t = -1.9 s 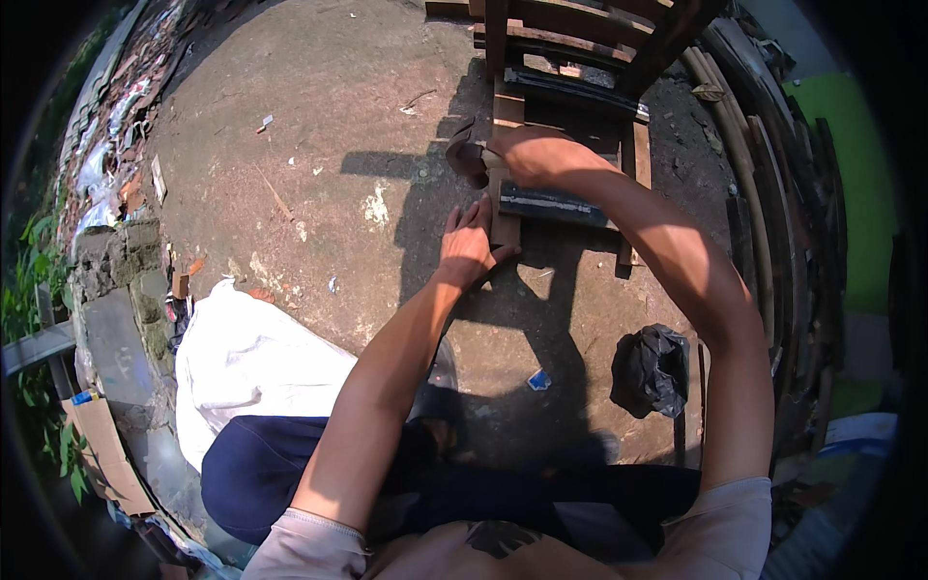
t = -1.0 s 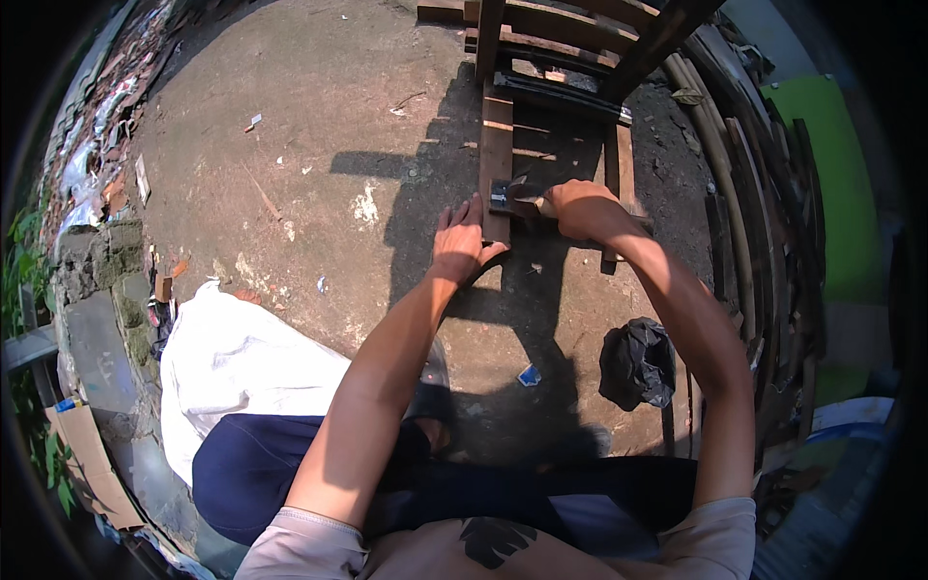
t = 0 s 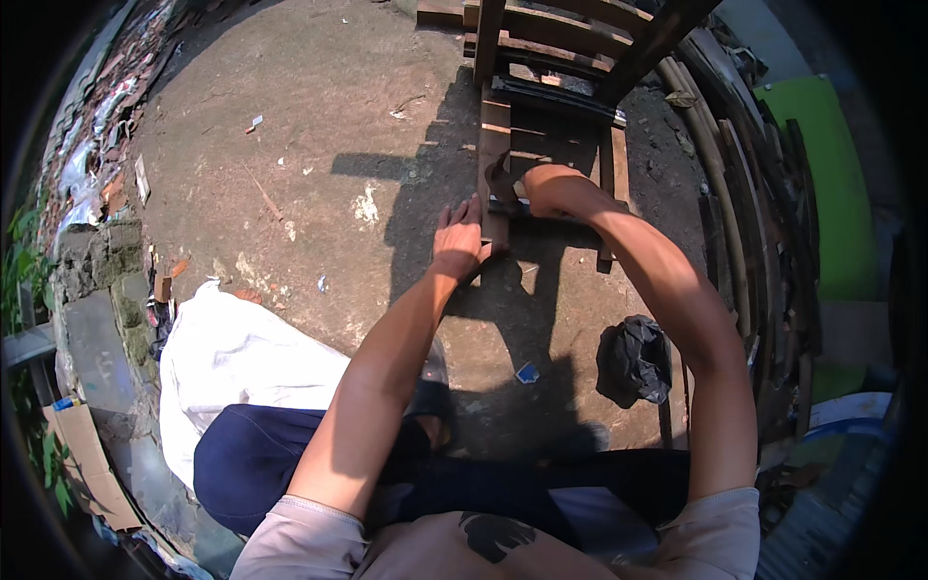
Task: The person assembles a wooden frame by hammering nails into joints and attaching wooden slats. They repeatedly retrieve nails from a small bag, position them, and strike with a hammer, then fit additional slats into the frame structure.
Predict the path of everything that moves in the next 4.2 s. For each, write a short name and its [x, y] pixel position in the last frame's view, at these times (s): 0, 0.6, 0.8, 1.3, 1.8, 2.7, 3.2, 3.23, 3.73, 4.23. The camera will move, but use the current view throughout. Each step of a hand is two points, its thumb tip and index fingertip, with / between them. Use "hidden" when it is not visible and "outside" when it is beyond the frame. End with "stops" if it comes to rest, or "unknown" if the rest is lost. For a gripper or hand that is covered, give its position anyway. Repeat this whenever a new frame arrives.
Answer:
claw hammer with wooden handle: [515, 186] [522, 185] [542, 178] [515, 134] [533, 181] [532, 197] [552, 166] [557, 160] [529, 208] [536, 192]
right hand: [547, 204]/[543, 198] [552, 199]/[550, 194] [558, 199]/[557, 192] [531, 167]/[535, 161] [537, 196]/[545, 195] [527, 213]/[534, 192] [537, 188]/[544, 176] [539, 183]/[546, 171] [528, 220]/[534, 206] [533, 209]/[543, 194]

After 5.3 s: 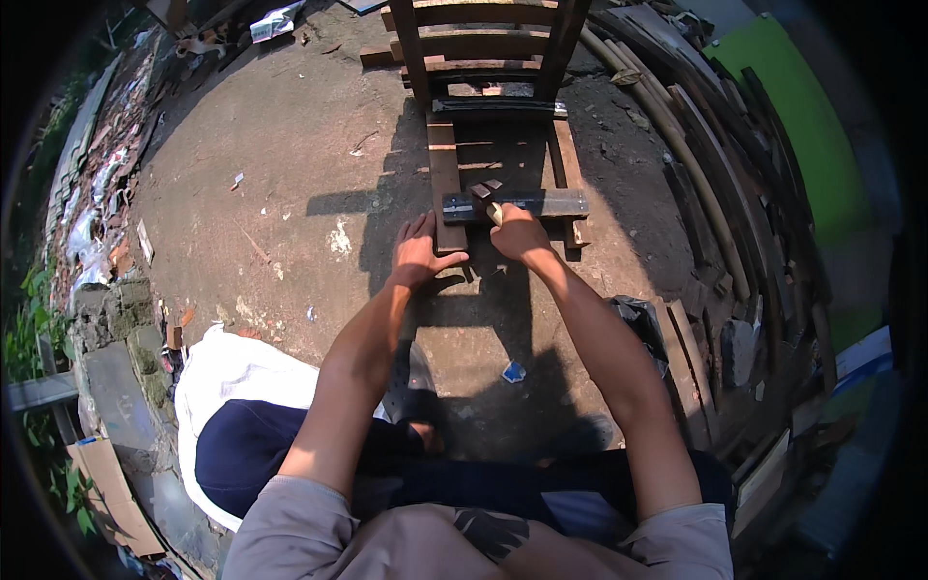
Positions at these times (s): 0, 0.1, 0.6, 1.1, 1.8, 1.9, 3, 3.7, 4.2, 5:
claw hammer with wooden handle: [494, 212] [529, 219] [562, 314] [564, 297] [566, 300] [566, 301] [532, 334] [566, 355] stops
slatted wooden bench frame: [493, 72] [493, 72] [493, 72] [493, 72] [493, 72] [493, 72] [493, 72] [493, 72] [493, 72] outside
left hand: [460, 252]/[428, 207] [457, 234]/[419, 194] [534, 217]/[507, 179] [535, 219]/[494, 196] [530, 218]/[492, 191] [531, 218]/[493, 190] [525, 222]/[499, 177] [481, 107]/[467, 119] [466, 60]/[480, 104] unknown
right hand: [498, 230]/[504, 216] [538, 236]/[540, 223] [555, 316]/[555, 311] [561, 310]/[558, 304] [553, 308]/[551, 302] [553, 308]/[551, 302] [525, 333]/[527, 320] [507, 264]/[513, 252] [654, 111]/[637, 115] unknown

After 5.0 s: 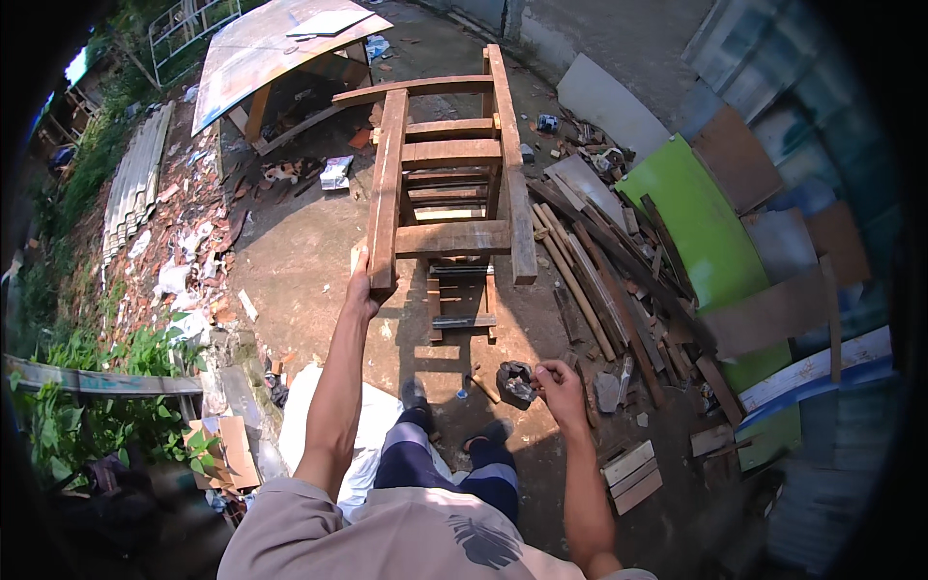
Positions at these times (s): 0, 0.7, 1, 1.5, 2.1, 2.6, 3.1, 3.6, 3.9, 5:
slatted wooden bench frame: [447, 196] [482, 190] [498, 187] [522, 188] [537, 174] [540, 175] [546, 184] [553, 200] [524, 211] [446, 276]
left hand: [363, 246]/[388, 255] [489, 257]/[502, 268] [532, 265]/[524, 263] [426, 333]/[423, 347] [447, 255]/[450, 270] [476, 206]/[484, 241] [469, 214]/[499, 219] [512, 209]/[524, 241] [491, 209]/[498, 250] [448, 267]/[442, 276]
right hand: [539, 368]/[537, 368] [475, 202]/[513, 198] [509, 211]/[553, 187] [557, 208]/[591, 201] [574, 206]/[612, 218] [557, 186]/[586, 184] [605, 175]/[615, 195] [660, 192]/[662, 210] [647, 206]/[646, 225] [540, 266]/[543, 285]

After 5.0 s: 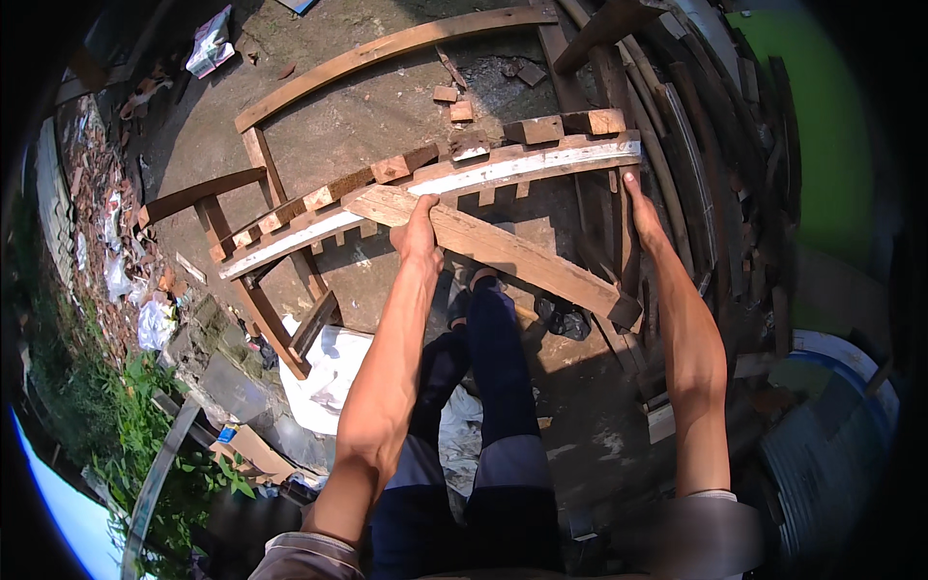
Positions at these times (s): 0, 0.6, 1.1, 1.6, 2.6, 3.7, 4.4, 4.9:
slatted wooden bench frame: [435, 181] [426, 182] [398, 197] [398, 197] [404, 176] [431, 161] [405, 156] [393, 159]
left hand: [434, 195]/[426, 204] [419, 240]/[415, 245] [437, 364]/[435, 366] [340, 358]/[334, 359] [272, 357]/[274, 346] [280, 347]/[285, 337] [284, 308]/[262, 318] [280, 311]/[267, 320]
right hand: [629, 174]/[622, 189] [587, 280]/[622, 264] [565, 289]/[628, 262] [558, 325]/[569, 308] [608, 237]/[624, 224] [617, 233]/[632, 222] [544, 230]/[582, 202] [555, 223]/[581, 205]

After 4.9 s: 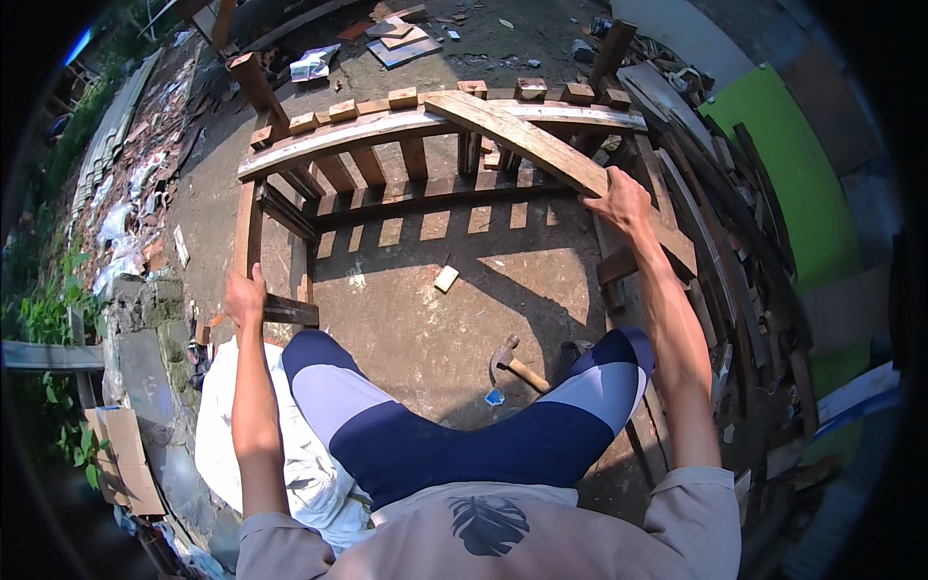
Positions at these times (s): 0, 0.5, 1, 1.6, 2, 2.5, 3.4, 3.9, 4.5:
slatted wooden bench frame: [447, 133] [445, 134] [463, 137] [458, 131] [450, 135] [448, 142] [457, 141] [437, 157] [443, 148]
left hand: [256, 266]/[235, 274] [258, 265]/[239, 275] [254, 268]/[233, 277] [253, 267]/[231, 276] [258, 266]/[235, 276] [261, 298]/[263, 314] [283, 323]/[286, 336] [281, 343]/[268, 348] [421, 383]/[412, 350]
right hand: [587, 201]/[609, 182] [589, 203]/[612, 185] [579, 203]/[608, 189] [581, 199]/[608, 184] [586, 200]/[611, 180] [586, 271]/[597, 268] [665, 232]/[681, 232] [654, 240]/[662, 240] [569, 326]/[586, 310]

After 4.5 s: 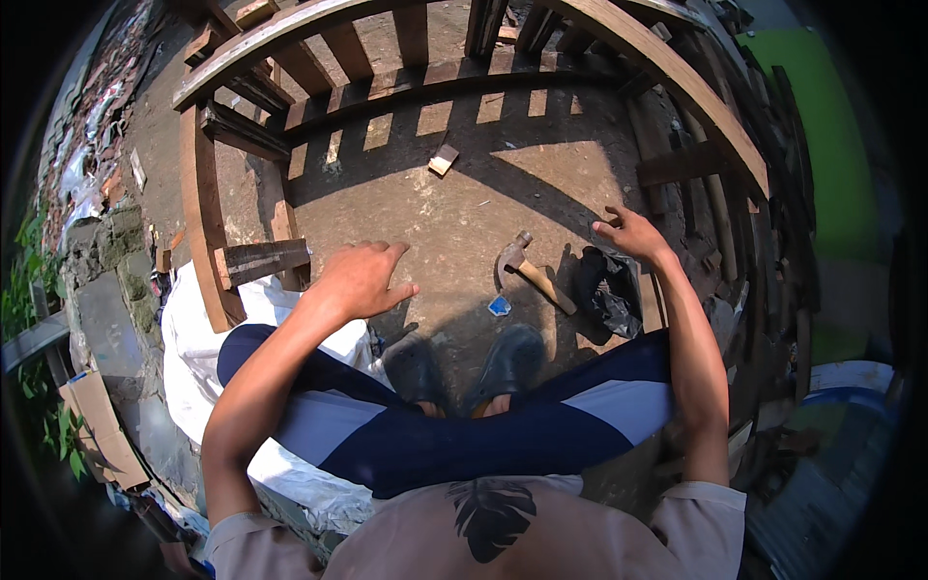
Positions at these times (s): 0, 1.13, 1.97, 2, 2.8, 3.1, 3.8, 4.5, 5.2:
small wooden block: [442, 159] [470, 204] hidden hidden hidden hidden hidden hidden hidden
white-painted wooden slat: hidden hidden hidden hidden [722, 158] [722, 158] [715, 151] [708, 180] [715, 158]
left hand: [413, 290]/[400, 246] [469, 307]/[464, 274] [533, 349]/[530, 334] [533, 347]/[531, 333] [592, 256]/[592, 225] [723, 239]/[741, 233] [744, 178]/[740, 159] [732, 177]/[720, 159] [753, 197]/[739, 167]
right hand: [595, 226]/[611, 210] [474, 212]/[484, 201] [543, 235]/[548, 228] [547, 235]/[552, 229] [677, 277]/[680, 273] [716, 254]/[719, 250] [730, 239]/[748, 236] [710, 272]/[728, 265] [729, 238]/[749, 235]

